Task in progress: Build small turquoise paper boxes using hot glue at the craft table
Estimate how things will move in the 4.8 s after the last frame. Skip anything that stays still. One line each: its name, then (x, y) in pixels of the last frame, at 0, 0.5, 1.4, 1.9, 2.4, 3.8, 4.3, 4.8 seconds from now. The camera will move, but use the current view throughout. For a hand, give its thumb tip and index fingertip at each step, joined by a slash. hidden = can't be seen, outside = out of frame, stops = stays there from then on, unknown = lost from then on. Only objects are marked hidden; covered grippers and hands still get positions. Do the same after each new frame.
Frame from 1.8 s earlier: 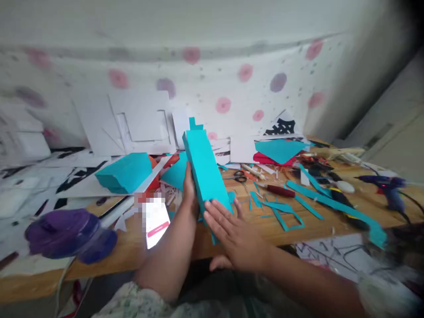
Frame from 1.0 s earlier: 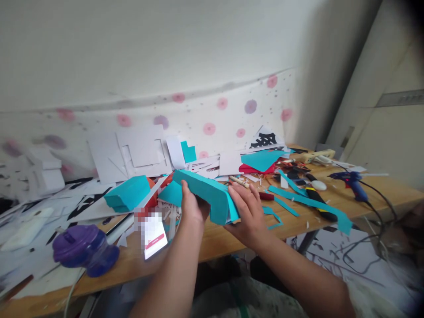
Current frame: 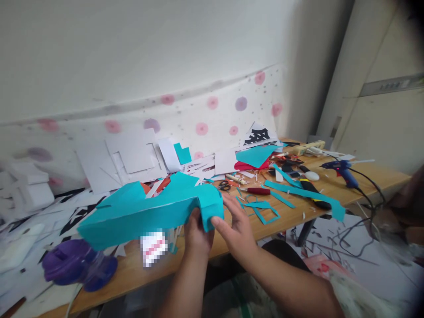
long turquoise paper box: (159, 212) (172, 201) (200, 206) (200, 213) (213, 205) (204, 235) (192, 215) (214, 216)
left hand: (197, 203)/(201, 198) (198, 204)/(206, 200) (221, 234)/(219, 213) (221, 240)/(218, 214) (220, 231)/(213, 213) (183, 207)/(199, 195) (175, 203)/(189, 199) unknown
right hand: (211, 216)/(213, 195) (223, 213)/(221, 205) (212, 209)/(209, 180) (209, 202)/(199, 183) (216, 208)/(224, 176) (182, 232)/(179, 192) (214, 308)/(197, 238) (236, 236)/(229, 222)

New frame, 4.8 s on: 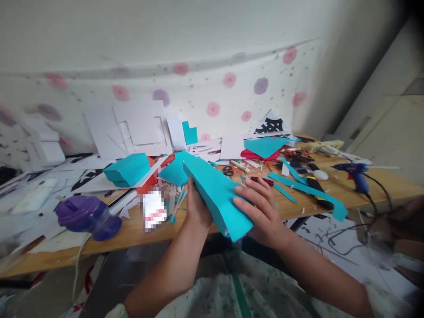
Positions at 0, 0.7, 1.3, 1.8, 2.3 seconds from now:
long turquoise paper box: (216, 196) (232, 199) (224, 220) (227, 224) (225, 238)
blue hot glue gun: (355, 173) (355, 173) (355, 173) (370, 160) hidden
right hand: (235, 218)/(232, 203) (267, 201)/(269, 173) (334, 167)/(340, 167) (354, 173)/(361, 176) unknown

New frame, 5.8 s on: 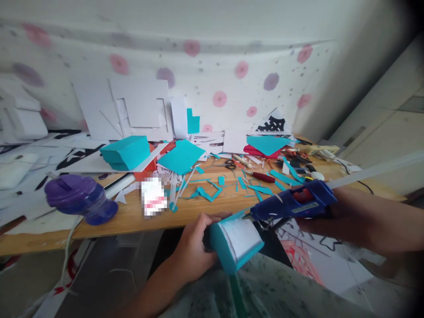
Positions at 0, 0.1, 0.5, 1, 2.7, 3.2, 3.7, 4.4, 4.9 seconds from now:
long turquoise paper box: (235, 243) (236, 244) (233, 242) (228, 236) (229, 228) (236, 223) (243, 218) (223, 234) (224, 234)
blue hot glue gun: (298, 203) (298, 206) (312, 217) (300, 222) hidden (360, 167) (348, 177) stops
left hand: (225, 249)/(222, 225) (226, 250)/(222, 226) (223, 248)/(218, 224) (222, 243)/(215, 223) (224, 238)/(205, 217) unknown
right hand: (295, 227)/(278, 205) (295, 226)/(276, 209) (310, 234)/(302, 235) (299, 232)/(301, 245) unknown

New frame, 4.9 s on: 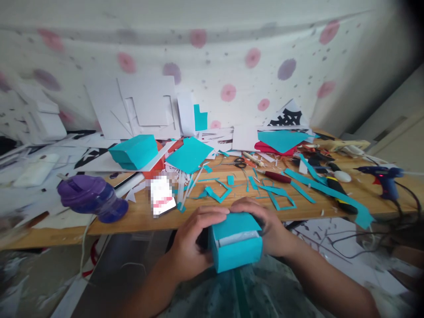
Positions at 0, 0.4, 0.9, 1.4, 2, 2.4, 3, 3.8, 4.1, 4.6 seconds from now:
left hand: (229, 251)/(226, 219) (228, 250)/(227, 226) (228, 245)/(230, 232) (227, 246)/(230, 234) (226, 256)/(225, 225) (236, 264)/(229, 222) (241, 258)/(236, 230) (239, 257)/(234, 229) (239, 257)/(235, 233) (238, 255)/(233, 229)
right hand: (235, 248)/(229, 213) (238, 250)/(229, 215) (241, 251)/(233, 222) (243, 273)/(230, 224) (241, 263)/(232, 231) (234, 257)/(231, 236) (238, 247)/(240, 243) (245, 256)/(237, 240) stops

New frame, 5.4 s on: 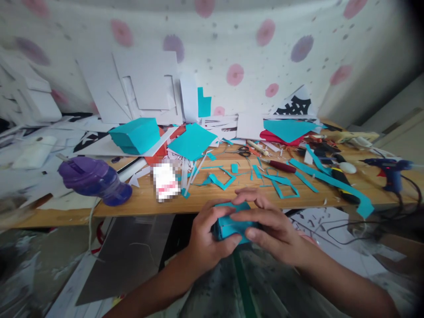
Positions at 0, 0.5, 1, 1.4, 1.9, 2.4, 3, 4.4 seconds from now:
long turquoise paper box: (234, 224) (235, 223) (241, 211) (248, 216) (246, 226) (243, 235) (240, 230) (240, 194)
left hand: (242, 235)/(236, 213) (237, 233)/(235, 212) (230, 218)/(224, 191) (235, 220)/(232, 191) (251, 269)/(227, 205) (252, 274)/(229, 211) (250, 255)/(232, 207) (248, 210)/(258, 141)
right hand: (248, 234)/(229, 219) (249, 239)/(249, 200) (248, 224)/(260, 186) (253, 247)/(254, 202) (251, 265)/(251, 205) (249, 272)/(241, 216) (248, 259)/(243, 222) (252, 217)/(269, 146)

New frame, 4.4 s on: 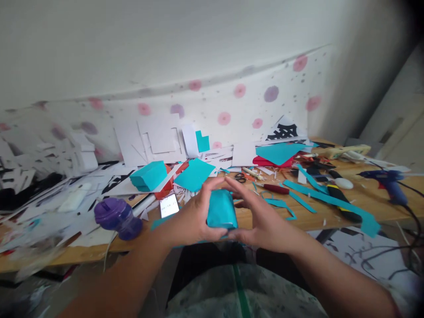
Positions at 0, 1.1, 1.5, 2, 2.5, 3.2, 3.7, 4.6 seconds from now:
long turquoise paper box: (215, 216) (213, 184) (226, 187) (202, 174) (214, 172) (210, 176) (206, 179) (211, 181)
left hand: (227, 231)/(224, 176) (216, 184)/(212, 174) (225, 183)/(225, 174) (195, 170)/(206, 170) (207, 173)/(209, 176) (207, 170)/(204, 177) (194, 153)/(193, 142) (169, 142)/(170, 137)
right hand: (228, 237)/(230, 180) (241, 204)/(244, 182) (228, 192)/(227, 180) (211, 175)/(207, 171) (215, 178)/(219, 167) (213, 184)/(215, 171) (213, 189)/(210, 175) (215, 183)/(215, 172)

